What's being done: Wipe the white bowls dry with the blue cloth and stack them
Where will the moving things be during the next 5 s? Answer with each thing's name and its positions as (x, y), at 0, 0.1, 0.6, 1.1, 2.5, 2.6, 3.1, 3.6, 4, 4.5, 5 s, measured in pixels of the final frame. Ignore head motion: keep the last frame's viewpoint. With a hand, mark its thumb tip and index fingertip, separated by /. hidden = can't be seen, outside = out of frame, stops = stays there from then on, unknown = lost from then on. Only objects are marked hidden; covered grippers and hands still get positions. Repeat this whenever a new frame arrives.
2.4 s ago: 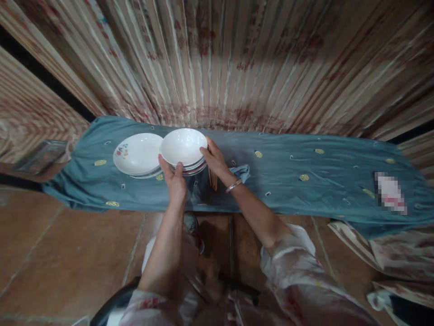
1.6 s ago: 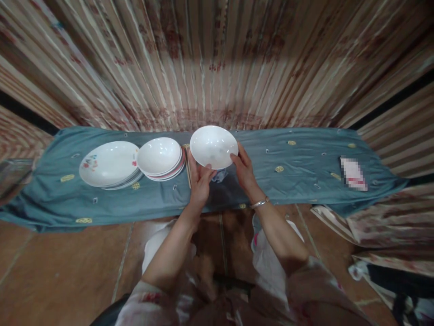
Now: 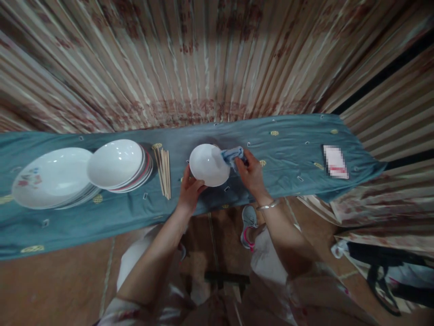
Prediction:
blue cloth: (232, 157) (227, 159) (205, 178) (217, 171) (202, 155) (200, 158) (203, 174) (214, 182) (212, 182) (211, 176) (215, 165)
right hand: (236, 158)/(234, 152) (231, 161)/(229, 152) (211, 182)/(200, 179) (222, 178)/(214, 176) (203, 165)/(197, 155) (201, 166)/(196, 159) (204, 171)/(201, 176) (207, 182)/(208, 182) (213, 183)/(209, 184) (218, 180)/(213, 184) (218, 168)/(215, 170)

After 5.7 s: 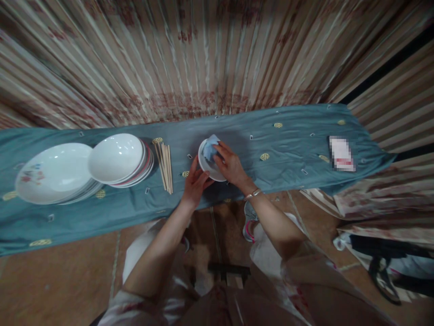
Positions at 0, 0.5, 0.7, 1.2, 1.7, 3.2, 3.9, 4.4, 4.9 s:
blue cloth: (210, 149) (204, 152) (203, 155) (203, 161) (204, 166) (214, 151) (206, 155) (214, 149) (207, 155)
right hand: (213, 157)/(209, 146) (206, 161)/(200, 149) (205, 163)/(198, 154) (205, 165)/(199, 165) (208, 169)/(206, 175) (214, 160)/(211, 151) (210, 161)/(201, 154) (213, 150)/(212, 137) (209, 157)/(202, 148)

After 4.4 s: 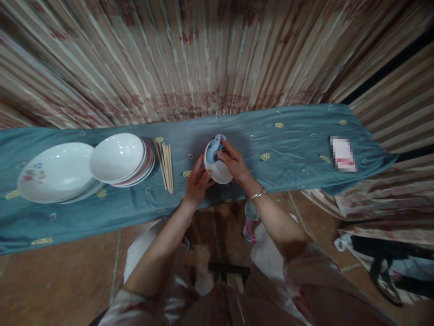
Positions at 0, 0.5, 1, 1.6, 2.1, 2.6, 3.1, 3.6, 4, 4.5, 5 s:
blue cloth: (215, 149) (208, 155) (207, 168) (219, 179) (229, 172) (226, 149) (213, 142) (202, 157) (214, 174) (214, 168) (211, 158)
left hand: (213, 169)/(205, 156) (212, 168)/(203, 156) (217, 179)/(203, 156) (209, 168)/(201, 155) (207, 166)/(199, 154) (207, 168)/(200, 156) (206, 169)/(199, 157) (203, 169)/(197, 158) (206, 169)/(199, 158) stops
right hand: (214, 150)/(213, 137) (209, 156)/(202, 148) (211, 169)/(205, 174) (220, 176)/(216, 183) (228, 171)/(226, 177) (229, 158)/(223, 151) (213, 157)/(210, 145) (204, 165)/(198, 166) (211, 169)/(209, 176) (217, 169)/(217, 178) (212, 166)/(208, 163)

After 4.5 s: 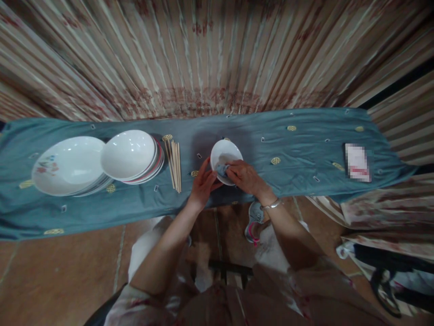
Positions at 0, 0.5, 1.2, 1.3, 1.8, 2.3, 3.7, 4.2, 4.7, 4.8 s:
white bowl with red flower pattern: (227, 162) (226, 162) (226, 161) (227, 161) (227, 161) (227, 161) (227, 159) (231, 155) (221, 169) (220, 169)
blue cloth: (222, 169) (220, 159) (221, 169) (222, 172) (227, 178) (235, 165) (223, 169) (247, 151) (242, 157) (241, 154)
left hand: (217, 171)/(210, 157) (218, 171)/(210, 158) (217, 170)/(209, 156) (218, 170)/(209, 156) (217, 169)/(210, 155) (218, 170)/(211, 155) (214, 165)/(210, 156) (212, 163)/(208, 155) (199, 159)/(201, 154) (201, 161)/(202, 158)
right hand: (225, 171)/(225, 180) (221, 167)/(216, 164) (220, 164)/(213, 169) (221, 165)/(215, 171) (228, 175)/(225, 181) (233, 168)/(234, 176) (218, 177)/(214, 166) (235, 158)/(237, 153) (232, 163)/(230, 159) (231, 161)/(230, 156)

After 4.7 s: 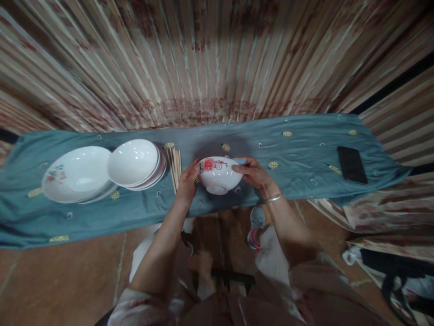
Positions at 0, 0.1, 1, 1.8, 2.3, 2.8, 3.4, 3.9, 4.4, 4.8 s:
white bowl with red flower pattern: (220, 174) (220, 174) (215, 171) (215, 170) (215, 170) (216, 171) (223, 165) (220, 168) (217, 171) (216, 172)
blue cloth: (240, 162) (239, 159) (236, 144) (211, 160) (226, 149) (233, 148) (240, 147) (234, 148) (222, 151) (225, 149)
left hand: (199, 165)/(202, 160) (201, 167)/(203, 164) (205, 168)/(204, 169) (205, 166)/(205, 174) (205, 168)/(206, 174) (202, 168)/(205, 172) (213, 173)/(211, 171) (209, 171)/(207, 165) (206, 169)/(207, 170) (206, 168)/(206, 170)
right hand: (231, 168)/(229, 164) (230, 166)/(229, 161) (241, 146)/(236, 140) (208, 172)/(201, 156) (229, 156)/(223, 142) unknown

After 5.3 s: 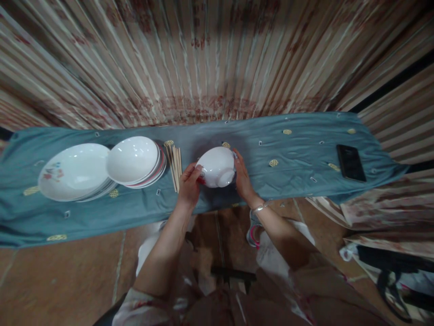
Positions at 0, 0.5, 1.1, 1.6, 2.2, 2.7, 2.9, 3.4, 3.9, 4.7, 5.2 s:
white bowl with red flower pattern: (216, 168) (220, 163) (218, 167) (215, 169) (214, 167) (214, 166) (214, 166) (223, 161) (219, 164) stops
blue cloth: (235, 157) (237, 147) (226, 146) (211, 152) (228, 144) hidden hidden hidden hidden (218, 150) hidden
left hand: (204, 165)/(202, 167) (206, 167)/(205, 168) (206, 165)/(208, 167) (207, 167)/(207, 169) (202, 164)/(203, 168) (201, 164)/(201, 166) (201, 164)/(201, 166) (212, 171)/(211, 174) (206, 168)/(208, 161) stops
right hand: (237, 159)/(232, 149) (239, 148)/(232, 143) (228, 150)/(220, 142) (208, 170)/(199, 154) (228, 158)/(220, 143) (234, 161)/(232, 150) (233, 159)/(231, 149) (240, 147)/(234, 138) (231, 152)/(225, 138) (217, 168)/(207, 150) (234, 156)/(228, 144)

